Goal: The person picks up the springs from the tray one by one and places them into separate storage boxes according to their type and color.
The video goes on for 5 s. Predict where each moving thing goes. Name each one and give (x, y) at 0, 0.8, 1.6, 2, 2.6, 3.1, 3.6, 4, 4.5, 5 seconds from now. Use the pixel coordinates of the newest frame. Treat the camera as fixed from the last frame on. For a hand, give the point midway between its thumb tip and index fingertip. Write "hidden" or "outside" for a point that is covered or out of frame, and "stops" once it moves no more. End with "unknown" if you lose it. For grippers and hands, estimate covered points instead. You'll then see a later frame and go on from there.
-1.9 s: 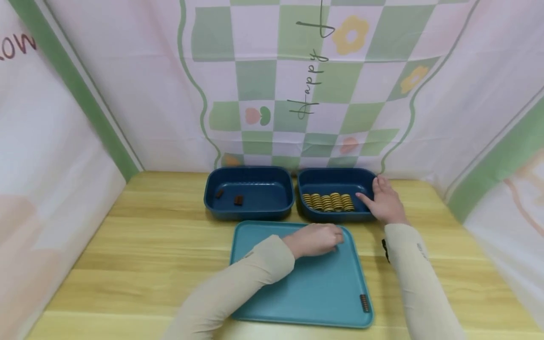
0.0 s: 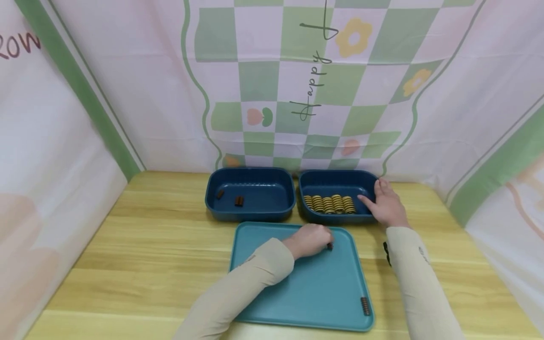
small brown spring: (329, 246) (329, 229) (313, 213) (295, 197) (241, 182) hidden hidden hidden (231, 200) (231, 200)
left hand: (341, 246) (342, 230) (325, 214) (308, 200) (253, 187) (242, 192) (243, 193) (241, 191) (291, 189) (371, 276)

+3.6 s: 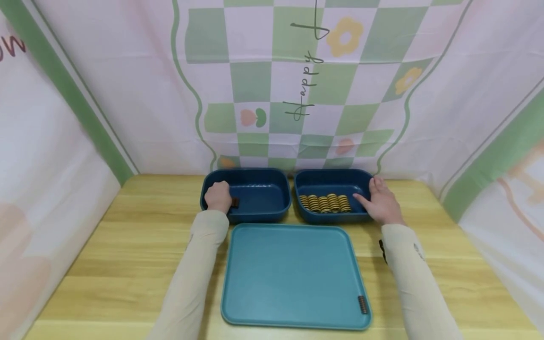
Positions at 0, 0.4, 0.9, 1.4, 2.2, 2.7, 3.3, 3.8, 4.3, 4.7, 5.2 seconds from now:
small brown spring: (362, 304) (362, 304) (362, 304) (362, 304) hidden hidden hidden (306, 284) (296, 266) (283, 230) hidden
left hand: (238, 194) (236, 192) (287, 190) (368, 275) (369, 303) (359, 292) (336, 290) (318, 285) (309, 268) (294, 232) (272, 202)

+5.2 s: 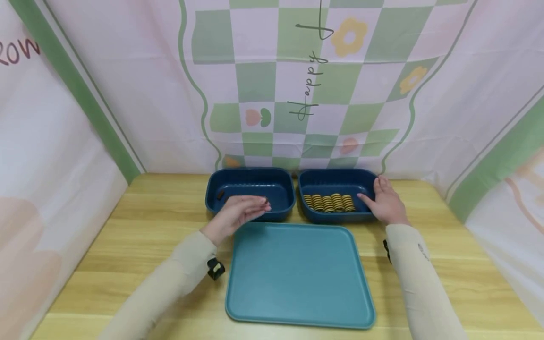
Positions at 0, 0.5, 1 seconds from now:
left hand: (276, 201) (265, 192) unknown

